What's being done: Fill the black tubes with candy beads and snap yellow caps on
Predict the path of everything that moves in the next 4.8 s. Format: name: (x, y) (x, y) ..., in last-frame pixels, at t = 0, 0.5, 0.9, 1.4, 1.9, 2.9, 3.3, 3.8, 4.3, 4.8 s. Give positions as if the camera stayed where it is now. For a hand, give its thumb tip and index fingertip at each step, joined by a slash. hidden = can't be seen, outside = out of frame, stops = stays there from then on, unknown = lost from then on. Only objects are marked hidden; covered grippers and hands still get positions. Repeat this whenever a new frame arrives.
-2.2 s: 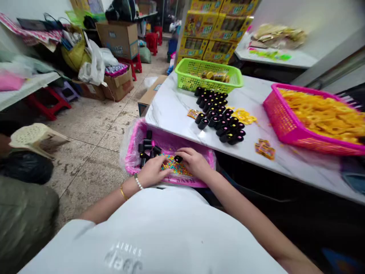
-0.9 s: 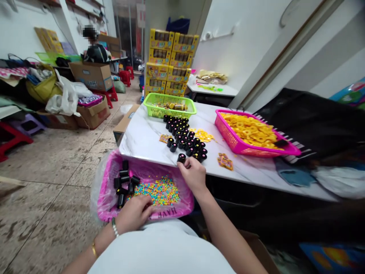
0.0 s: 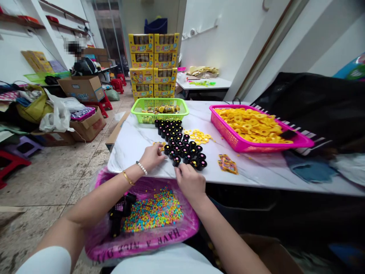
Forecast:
stack of orange printed packets: (163, 147) (160, 147) (160, 148) (161, 147) (162, 147) (164, 146) (161, 143) (146, 151) (149, 152) (145, 159)
left hand: (165, 155)/(164, 147) (161, 147)/(161, 143) (161, 151)/(160, 144) (164, 147)/(159, 145) (163, 147)/(159, 143) (165, 147)/(161, 147) (161, 142)/(158, 137) (147, 154)/(147, 137) (144, 152)/(146, 140) (133, 142)/(138, 143)
right hand: (177, 167)/(180, 171) (177, 169)/(179, 173) (176, 169)/(180, 173) (176, 169)/(179, 172) (176, 168)/(179, 171) (176, 167)/(180, 174) (176, 167)/(178, 170) (173, 174)/(172, 172) (148, 154)/(148, 144) (144, 161)/(143, 150)

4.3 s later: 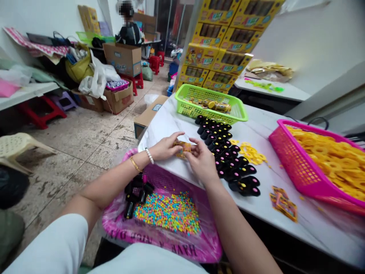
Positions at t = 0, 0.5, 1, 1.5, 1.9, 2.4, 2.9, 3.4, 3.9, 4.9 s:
stack of orange printed packets: (183, 149) (176, 155) (180, 155) (177, 153) (201, 188) (279, 233) (172, 142) (209, 205) (268, 199) (260, 205)
left hand: (181, 149)/(186, 134) (173, 133)/(177, 136) (172, 135)/(180, 136) (175, 135)/(177, 136) (185, 142)/(182, 140) (187, 143)/(184, 141) (154, 120)/(151, 121) (153, 211)/(155, 208) (163, 237)/(164, 230) (145, 196)/(147, 188)
right hand: (184, 152)/(187, 140) (178, 157)/(179, 145) (179, 159)/(174, 153) (182, 157)/(177, 146) (207, 194)/(205, 186) (280, 233)/(282, 225) (172, 145)/(174, 139) (215, 204)/(215, 188) (267, 201)/(268, 190) unknown

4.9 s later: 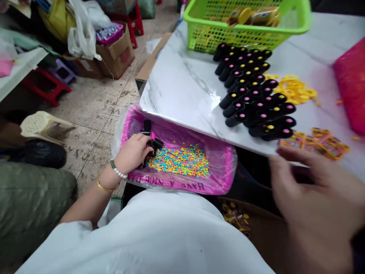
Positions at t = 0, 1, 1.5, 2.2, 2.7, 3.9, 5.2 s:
black tube: hidden (175, 167) (179, 160) (194, 160) (195, 157) (185, 172) (172, 161)
black tube: hidden hidden (154, 158) (162, 161) (162, 163) (162, 165) (139, 160)
left hand: (153, 149)/(156, 142) (159, 162)/(157, 157) (157, 166)/(154, 155) (162, 166)/(167, 157) (162, 169)/(167, 161) (162, 170)/(167, 162) (172, 166)/(177, 155)

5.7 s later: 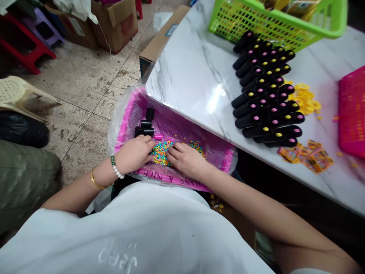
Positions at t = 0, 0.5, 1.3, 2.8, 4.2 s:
black tube: (180, 158) (185, 159) (216, 157) (239, 85) hidden
left hand: (153, 157)/(155, 148) (160, 160)/(165, 149) (209, 164)/(220, 149) (232, 94)/(240, 82) (145, 158)/(144, 154)
right hand: (170, 160)/(167, 157) (186, 163)/(181, 154) (213, 163)/(215, 145) (221, 161)/(219, 149) (186, 157)/(179, 151)

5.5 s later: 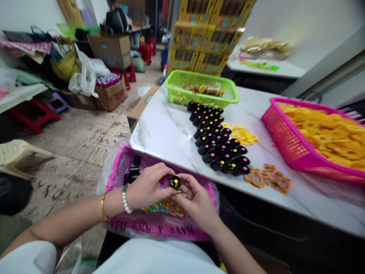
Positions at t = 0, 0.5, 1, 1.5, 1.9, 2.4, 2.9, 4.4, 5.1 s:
black tube: (175, 182) (192, 127) hidden hidden hidden hidden hidden hidden hidden
black tube: hidden hidden hidden (169, 194) (169, 209) (169, 203) (168, 198) hidden hidden
black tube: hidden hidden hidden hidden hidden hidden hidden (143, 188) (161, 202)
left hand: (172, 188)/(175, 178) (191, 132)/(190, 127) (137, 160)/(138, 160) (131, 187)/(130, 186) (144, 196)/(144, 187) (151, 200)/(153, 191) (167, 207)/(168, 190) (133, 188)/(136, 184) (146, 197)/(148, 190)
right hand: (173, 192)/(174, 178) (181, 198)/(179, 191) (148, 195)/(144, 191) (168, 197)/(162, 194) (170, 214)/(162, 206) (161, 203)/(160, 203) (167, 208)/(166, 193) (147, 189)/(141, 185) (163, 208)/(157, 198)

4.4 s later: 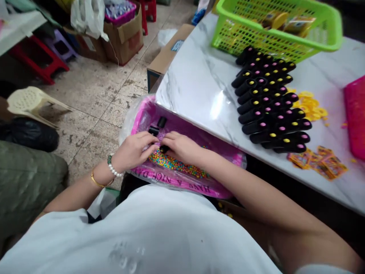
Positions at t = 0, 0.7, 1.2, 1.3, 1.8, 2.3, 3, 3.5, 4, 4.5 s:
black tube: (164, 148) (186, 164) (209, 111) (219, 106) (248, 122) (248, 122) (248, 122) (248, 122) (239, 133) (229, 144)
left hand: (158, 146)/(160, 143) (172, 156)/(174, 151) (206, 118)/(207, 112) (215, 102)/(215, 103) (223, 59)/(219, 62) (236, 46)/(223, 65) (214, 101)/(217, 89) (236, 111)/(244, 107) (233, 132)/(229, 132) (243, 116)/(238, 112)
right hand: (167, 150)/(161, 146) (187, 169)/(182, 159) (208, 151)/(211, 148) (213, 153)/(213, 151) (226, 135)/(222, 139) (218, 137)/(213, 141) (219, 137)/(214, 140) (240, 136)/(239, 141) (237, 142)/(247, 138) (228, 151)/(232, 145)

